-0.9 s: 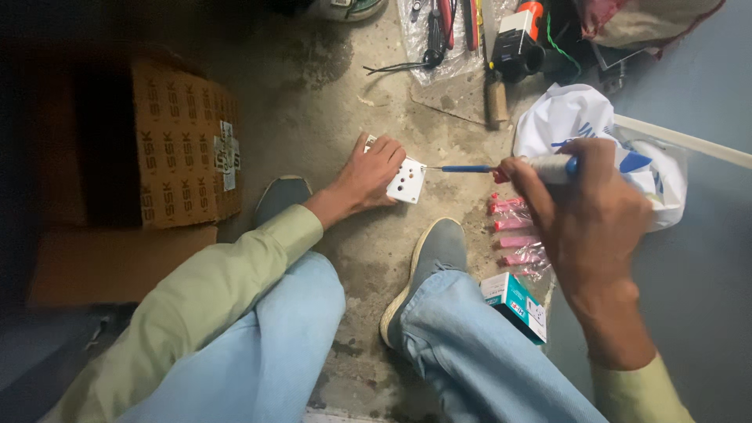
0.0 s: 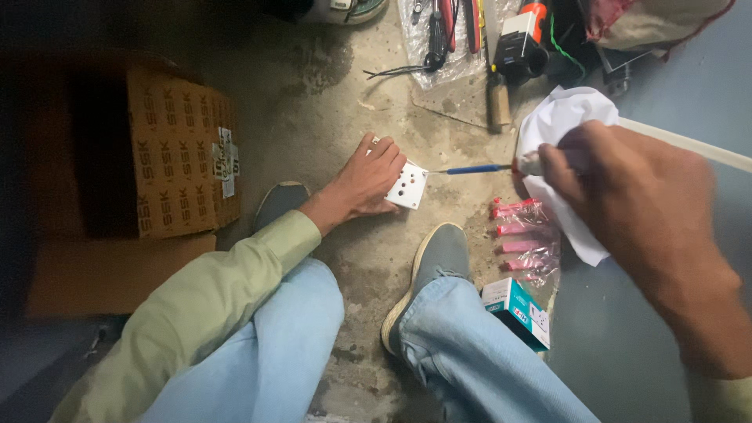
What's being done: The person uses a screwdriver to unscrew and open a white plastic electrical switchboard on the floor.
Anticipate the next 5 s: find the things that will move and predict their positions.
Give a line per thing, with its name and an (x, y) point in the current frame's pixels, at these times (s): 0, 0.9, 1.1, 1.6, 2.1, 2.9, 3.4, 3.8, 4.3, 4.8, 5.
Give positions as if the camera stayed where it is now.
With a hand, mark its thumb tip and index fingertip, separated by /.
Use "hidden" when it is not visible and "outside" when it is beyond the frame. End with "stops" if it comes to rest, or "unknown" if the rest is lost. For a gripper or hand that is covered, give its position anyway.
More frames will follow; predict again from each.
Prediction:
screwdriver with blue shaft and white handle: (503, 168) (481, 165) (476, 175) (486, 170) (490, 181) (482, 170) (487, 174) (490, 176) (495, 181) (557, 220) (566, 200)
white switchboard faceplate with socket: (397, 177) (398, 178) (397, 177) (396, 176) (391, 177) (392, 176) (393, 180) (397, 182) (398, 183) (388, 196) (383, 212)
left hand: (397, 211)/(396, 165) (396, 206)/(398, 167) (396, 205)/(399, 167) (393, 206)/(398, 163) (387, 204)/(394, 164) (389, 207)/(397, 164) (388, 207)/(393, 168) (392, 208)/(395, 169) (395, 201)/(398, 168) (394, 212)/(386, 180) (387, 233)/(382, 201)
right hand: (551, 148)/(587, 160) (495, 163)/(532, 68) (523, 173)/(496, 103) (514, 155)/(509, 121) (513, 157)/(512, 142) (509, 140)/(505, 120) (511, 157)/(518, 144) (534, 166)/(536, 99) (528, 179)/(549, 155) (634, 232)/(633, 224) (654, 183)/(655, 196)

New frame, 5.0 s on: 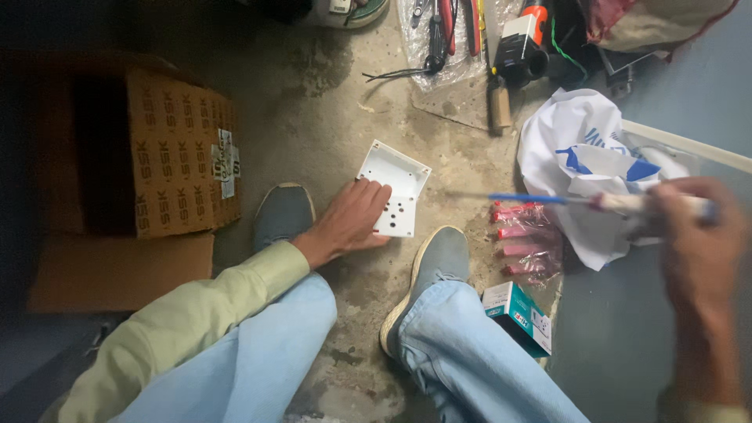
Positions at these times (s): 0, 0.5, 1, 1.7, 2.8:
screwdriver with blue shaft and white handle: (566, 201) (484, 176) (463, 182) stops
white switchboard faceplate with socket: (384, 213) (382, 228) (389, 212) (387, 225) (381, 224)
left hand: (388, 234)/(383, 202) (390, 250)/(390, 213) (407, 216)/(388, 216) (397, 196)/(386, 207) (367, 212)/(368, 202)
right hand: (657, 185)/(659, 198) (503, 226)/(516, 223) (433, 223)/(422, 170) (396, 244)/(407, 202) (412, 251)/(402, 211)

